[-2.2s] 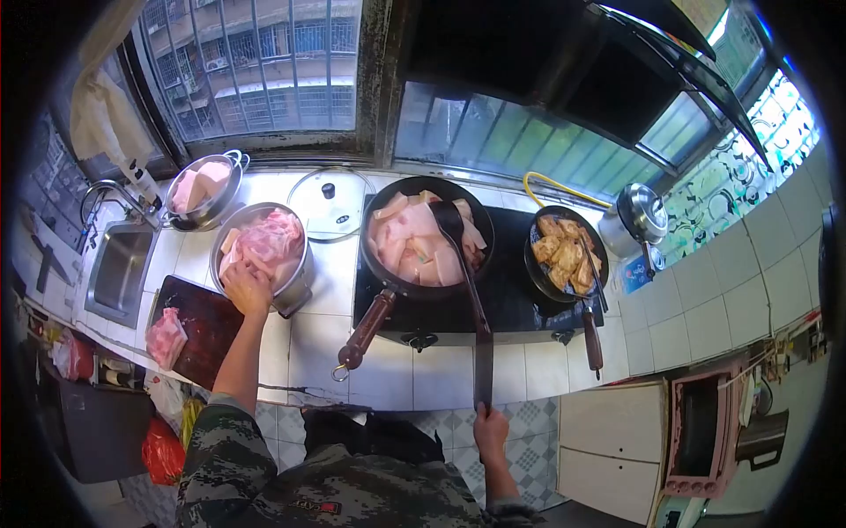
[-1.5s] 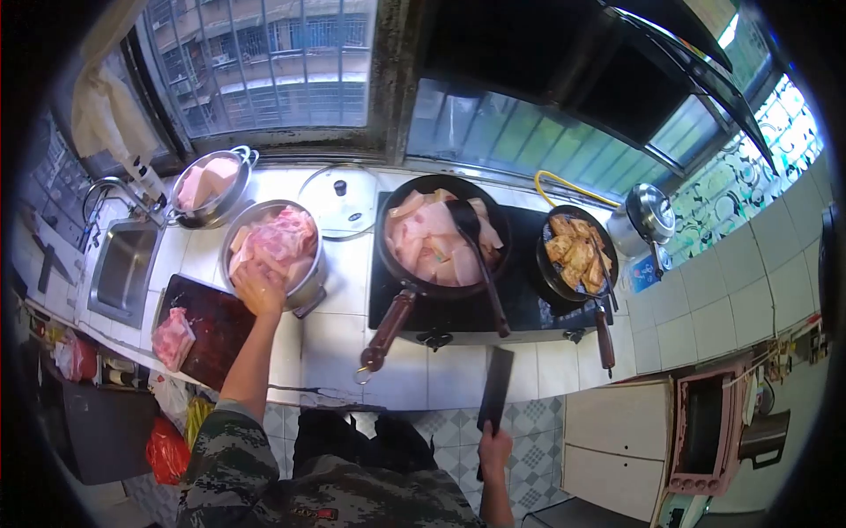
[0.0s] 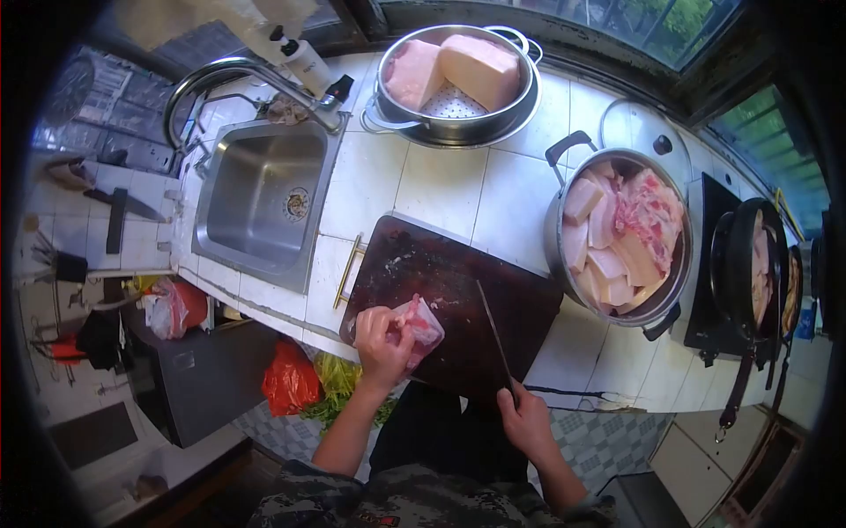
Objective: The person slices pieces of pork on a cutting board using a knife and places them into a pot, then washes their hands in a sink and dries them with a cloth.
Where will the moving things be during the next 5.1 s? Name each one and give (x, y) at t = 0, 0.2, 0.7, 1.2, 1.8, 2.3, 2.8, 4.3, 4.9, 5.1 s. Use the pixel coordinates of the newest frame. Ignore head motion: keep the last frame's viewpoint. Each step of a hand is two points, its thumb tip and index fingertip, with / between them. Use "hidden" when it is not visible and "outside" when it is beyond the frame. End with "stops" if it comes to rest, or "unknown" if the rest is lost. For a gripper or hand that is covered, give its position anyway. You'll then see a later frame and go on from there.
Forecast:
kitchen knife: (496, 337) (427, 343) (418, 349) (413, 329) (400, 306) (400, 304) (413, 314) (423, 331) (427, 335) (473, 347)
chunk of raw pork: (415, 330) (417, 320) (413, 318) (417, 319) (418, 319) (417, 317) (395, 319) (378, 337) (385, 336) (395, 336)
pork slice: hidden hidden hidden hidden hidden hidden (429, 311) (429, 311) (429, 311) (471, 304)
left hand: (405, 325)/(399, 322) (417, 326)/(404, 313) (417, 329)/(404, 310) (416, 331)/(406, 311) (422, 332)/(408, 308) (423, 330)/(410, 306) (416, 329)/(409, 311) (401, 327)/(393, 315) (397, 329)/(389, 319) (397, 338)/(391, 326)
right hand: (501, 391)/(507, 373) (468, 399)/(472, 378) (449, 406)/(456, 387) (444, 388)/(452, 376) (426, 364)/(442, 351) (426, 359)/(444, 349) (432, 368)/(449, 357) (436, 377)/(450, 380) (444, 382)/(455, 384) (473, 399)/(478, 396)

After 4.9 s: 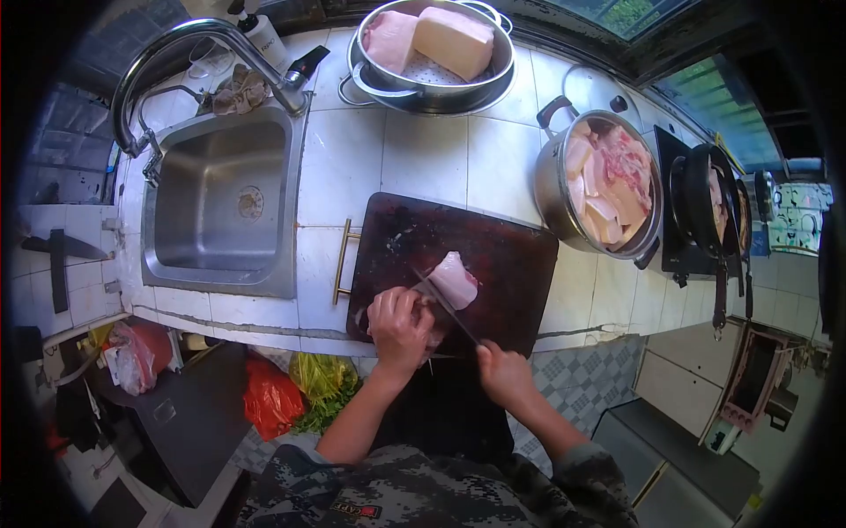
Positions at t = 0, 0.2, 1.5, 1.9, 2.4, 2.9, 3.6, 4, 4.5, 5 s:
kitchen knife: (447, 308) (495, 308) (417, 292) (433, 309) (421, 300) (399, 278) (426, 305) (388, 277) (366, 263) (480, 339)
chunk of raw pork: (418, 317) (427, 315) (432, 303) (433, 305) (429, 307) (415, 321) (419, 325) (412, 317) (401, 324) (422, 330)
pork slice: (452, 281) (489, 265) (475, 265) stops
left hand: (424, 307)/(415, 299) (427, 316)/(420, 305) (445, 316)/(431, 287) (445, 316)/(426, 287) (439, 307)/(421, 286) (428, 312)/(418, 297) (418, 306)/(411, 303) (417, 308)/(410, 305) (415, 316)/(407, 316) (419, 279)/(403, 256)
right hand: (481, 348)/(485, 348) (513, 356)/(510, 354) (464, 337)/(480, 350) (477, 354)/(491, 366) (473, 341)/(481, 358) (445, 318)/(457, 327) (470, 342)/(486, 353) (433, 312)/(449, 327) (407, 301)/(427, 316) (511, 384)/(511, 390)

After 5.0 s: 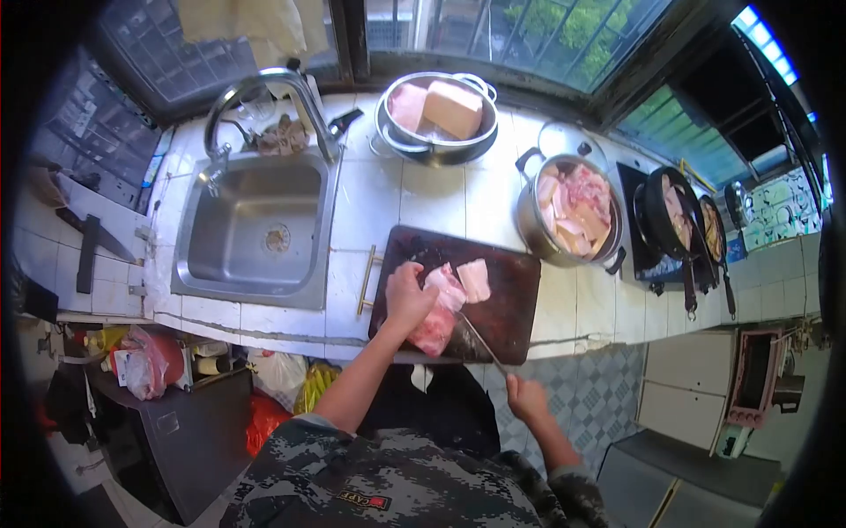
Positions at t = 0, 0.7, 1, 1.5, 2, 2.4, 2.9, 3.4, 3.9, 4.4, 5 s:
kitchen knife: (481, 341) (530, 305) (521, 304) (532, 301) (532, 299) (528, 296) (499, 298) (521, 292) (508, 291) (500, 290) (466, 307)
chunk of raw pork: (431, 331) (431, 331) (431, 331) (431, 331) (431, 331) (431, 331) (430, 314) (432, 320) (447, 300) (450, 291) (454, 301)
pork slice: (473, 280) (476, 291) (479, 294) (501, 262) (560, 171) hidden hidden hidden hidden hidden hidden
pork slice: (444, 286) (478, 274) (487, 281) (512, 250) (569, 166) hidden hidden hidden hidden hidden hidden
left hand: (431, 286)/(419, 269) (486, 289)/(477, 275) (491, 290)/(483, 278) (527, 241)/(515, 240) (566, 178)/(559, 173) (502, 211)/(501, 195) (434, 334)/(416, 285) (441, 349)/(418, 288) (442, 310)/(449, 284) (466, 336)/(487, 312) (468, 317)/(459, 298)
right hand: (510, 376)/(512, 386) (540, 348)/(530, 361) (538, 344)/(529, 355) (545, 339)/(531, 351) (547, 337)/(533, 353) (545, 335)/(534, 352) (522, 334)/(518, 337) (531, 331)/(524, 343) (524, 334)/(518, 338) (525, 325)/(520, 341) (510, 327)/(521, 321)

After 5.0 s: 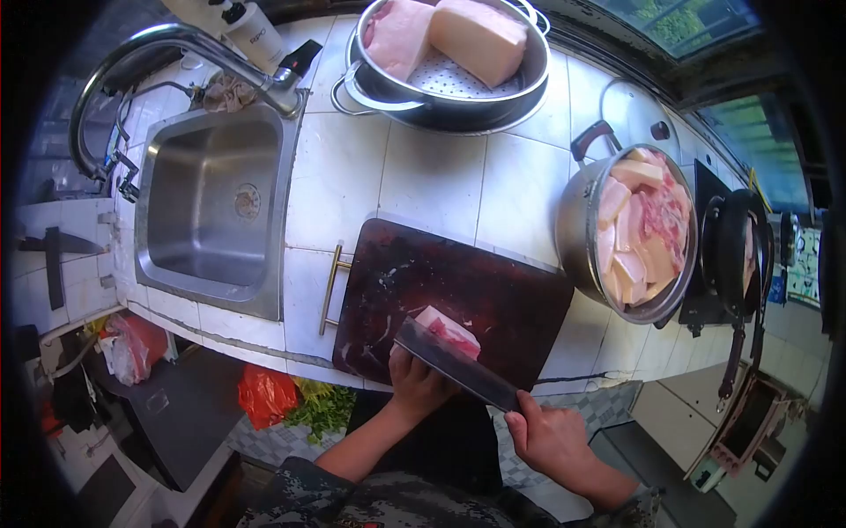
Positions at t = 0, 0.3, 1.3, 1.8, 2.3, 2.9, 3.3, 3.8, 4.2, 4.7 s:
kitchen knife: (456, 366) (451, 358) (450, 343) (408, 323) (387, 325) (379, 331) (363, 324) (463, 338) (457, 386) (420, 360)
chunk of raw pork: (444, 338) (444, 336) (433, 338) (421, 349) (410, 353) (407, 356) (406, 356) (426, 352) (433, 344) (425, 350)
pork slice: hidden hidden (440, 324) (440, 324) (440, 324) (440, 324) (440, 324) (456, 298) (448, 296) (448, 296)
left hand: (460, 365)/(450, 345) (459, 361)/(449, 342) (451, 367)/(442, 348) (442, 368)/(436, 348) (435, 368)/(426, 353) (428, 368)/(422, 355) (435, 373)/(423, 358) (432, 372)/(425, 365) (440, 366)/(423, 353) (443, 374)/(426, 354)
right hand: (507, 417)/(526, 396) (498, 409)/(519, 389) (491, 382)/(503, 381) (457, 360)/(472, 359) (435, 362)/(453, 367) (433, 366)/(455, 376) (413, 357)/(435, 363) (516, 381)/(521, 388) (497, 424)/(506, 417) (469, 404)/(494, 408)

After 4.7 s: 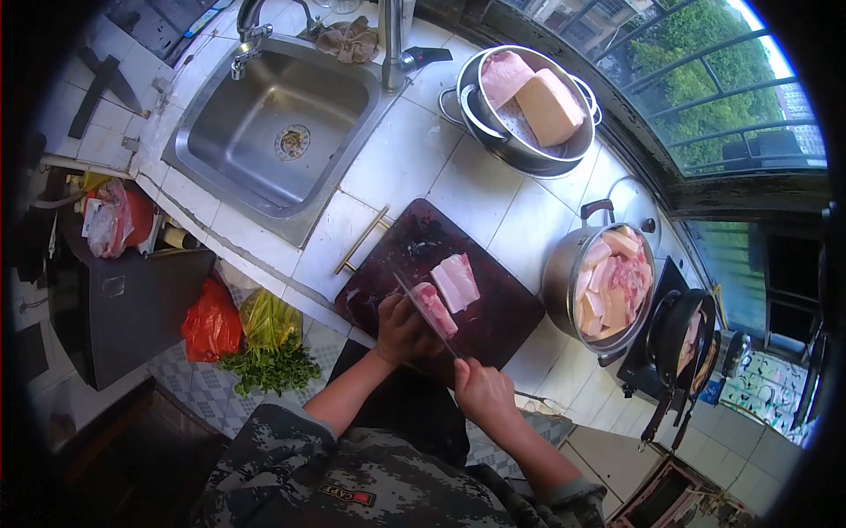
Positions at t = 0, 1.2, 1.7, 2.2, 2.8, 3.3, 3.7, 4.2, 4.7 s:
kitchen knife: (427, 315) (414, 283) (409, 290) (418, 308) (422, 316) (442, 337) (504, 381) (532, 385) (558, 399)
chunk of raw pork: (428, 313) (412, 321) (409, 322) (407, 327) (406, 329) (409, 321) (435, 340) stops
pork slice: (455, 282) (455, 282) (455, 282) (455, 282) (455, 282) (455, 282) (463, 279) (462, 276) (491, 302)
pork slice: hidden (441, 303) (441, 303) (441, 303) (441, 303) (441, 303) (457, 310) (456, 298) (485, 324)
left hand: (443, 331)/(440, 308) (425, 329)/(422, 310) (422, 327)/(419, 309) (420, 331)/(417, 317) (418, 334)/(415, 318) (418, 331)/(415, 317) (449, 310)/(433, 288) (468, 286)/(451, 272) (495, 305)/(482, 302)
right hand: (457, 361)/(470, 375) (446, 328)/(454, 351) (442, 337)/(452, 353) (445, 356)/(456, 366) (447, 358)/(461, 366) (473, 382)/(482, 392) (508, 420)/(504, 422) (527, 428)/(516, 428) (546, 437)/(533, 435)

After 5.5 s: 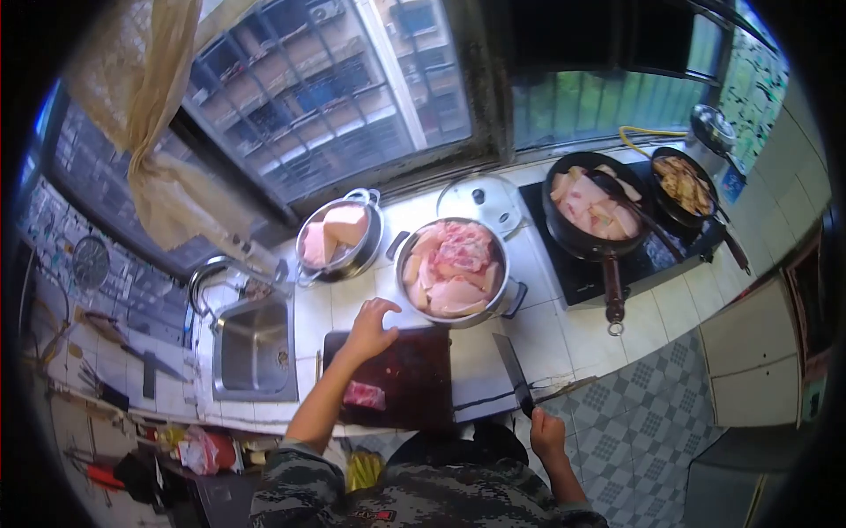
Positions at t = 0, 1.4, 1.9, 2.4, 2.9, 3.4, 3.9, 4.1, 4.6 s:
kitchen knife: (513, 372) (368, 375) (368, 386) (376, 385) (375, 394) (362, 383) (350, 373) (365, 385) (370, 388)
chunk of raw pork: (365, 395) (361, 383) (362, 379) (354, 377) (366, 380) stops
left hand: (392, 323)/(391, 307) (358, 385)/(349, 387) (362, 386)/(353, 385) (355, 383)/(345, 383) (371, 397)/(362, 383) stops
right hand: (536, 410)/(534, 423) (387, 407)/(395, 408) (370, 409)/(380, 410) (374, 409)/(385, 408) (377, 415)/(392, 407) (369, 399)/(384, 396) (361, 394)/(376, 391) (369, 404)/(385, 404) (376, 404)/(391, 403)

